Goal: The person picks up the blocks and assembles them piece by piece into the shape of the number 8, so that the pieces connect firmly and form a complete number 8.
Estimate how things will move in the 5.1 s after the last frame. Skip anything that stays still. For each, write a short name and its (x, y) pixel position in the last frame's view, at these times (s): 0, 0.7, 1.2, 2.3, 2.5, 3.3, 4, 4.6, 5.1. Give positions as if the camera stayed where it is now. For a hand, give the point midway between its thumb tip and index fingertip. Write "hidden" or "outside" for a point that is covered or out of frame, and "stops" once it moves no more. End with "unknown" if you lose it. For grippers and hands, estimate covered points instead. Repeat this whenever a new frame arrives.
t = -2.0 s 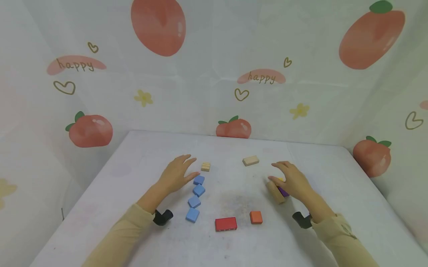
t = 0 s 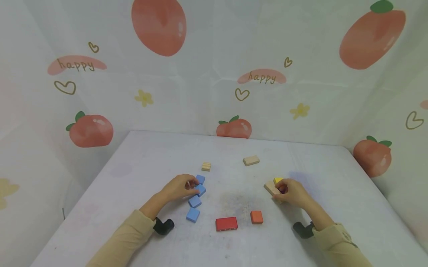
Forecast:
long wooden block: (274, 191) (270, 191) (260, 188) (239, 186) stops
blue square block: (200, 191) (200, 191) hidden (201, 190) (200, 190) (200, 190) (203, 186) (213, 182) (219, 176)
right hand: (275, 195) (272, 194) (261, 190) (239, 187) (238, 187) (236, 188) (244, 189) stops

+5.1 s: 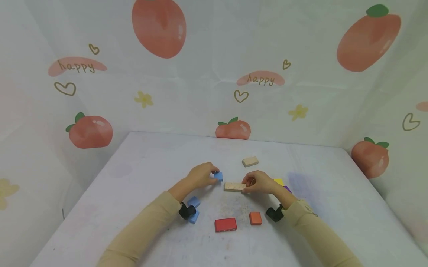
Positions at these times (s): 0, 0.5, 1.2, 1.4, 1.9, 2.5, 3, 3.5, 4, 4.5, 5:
blue square block: (200, 180) (200, 180) (200, 180) (200, 180) (200, 180) (199, 181) (199, 182) (209, 188) (218, 193) stops
left hand: (216, 178) (218, 179) (219, 179) (218, 179) (209, 176) (195, 181) (194, 183) (204, 189) (214, 194) stops

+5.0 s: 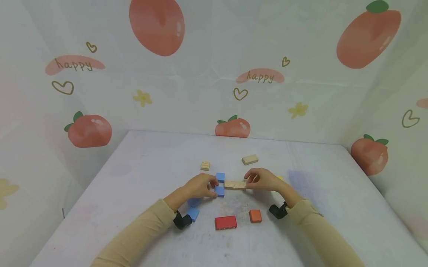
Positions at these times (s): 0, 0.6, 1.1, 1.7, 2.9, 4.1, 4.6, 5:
yellow square block: (280, 178) (280, 178) (277, 181) (275, 180) (250, 177) stops
right hand: (245, 185) (273, 179) (276, 183) (274, 182) (248, 180) stops

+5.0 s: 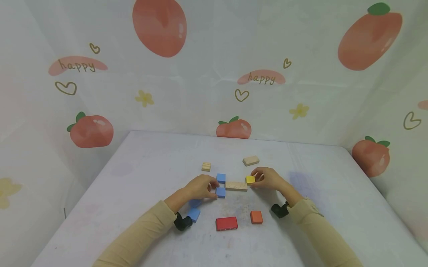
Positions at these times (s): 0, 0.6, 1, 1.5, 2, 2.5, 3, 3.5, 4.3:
purple square block: (285, 192) (285, 192) (286, 190) (286, 190) (278, 189) (265, 191) (257, 194) (254, 195) (252, 195)
right hand: (250, 182) (275, 183) (284, 191) (286, 194) (279, 193) (265, 194) (257, 197) (254, 198) (252, 198)

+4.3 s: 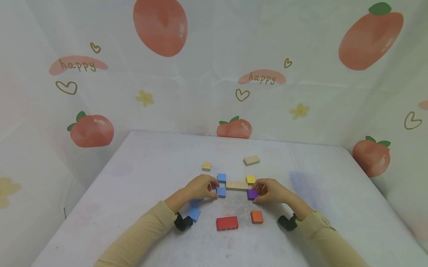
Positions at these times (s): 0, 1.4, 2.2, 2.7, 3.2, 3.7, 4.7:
orange square block: (257, 217) (257, 217) (257, 216) (255, 211) (252, 207) stops
left hand: (216, 194) (216, 194) (216, 194) (216, 194) (216, 194) (216, 194) (202, 192)
right hand: (252, 198) (259, 213) (259, 220) (257, 215) (255, 212) stops

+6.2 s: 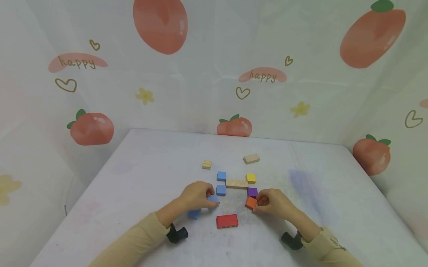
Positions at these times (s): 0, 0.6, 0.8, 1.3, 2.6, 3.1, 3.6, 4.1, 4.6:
blue square block: (213, 200) (222, 202) stops
left hand: (213, 203) (223, 206) (224, 207) (224, 207) (218, 207) (218, 206) unknown

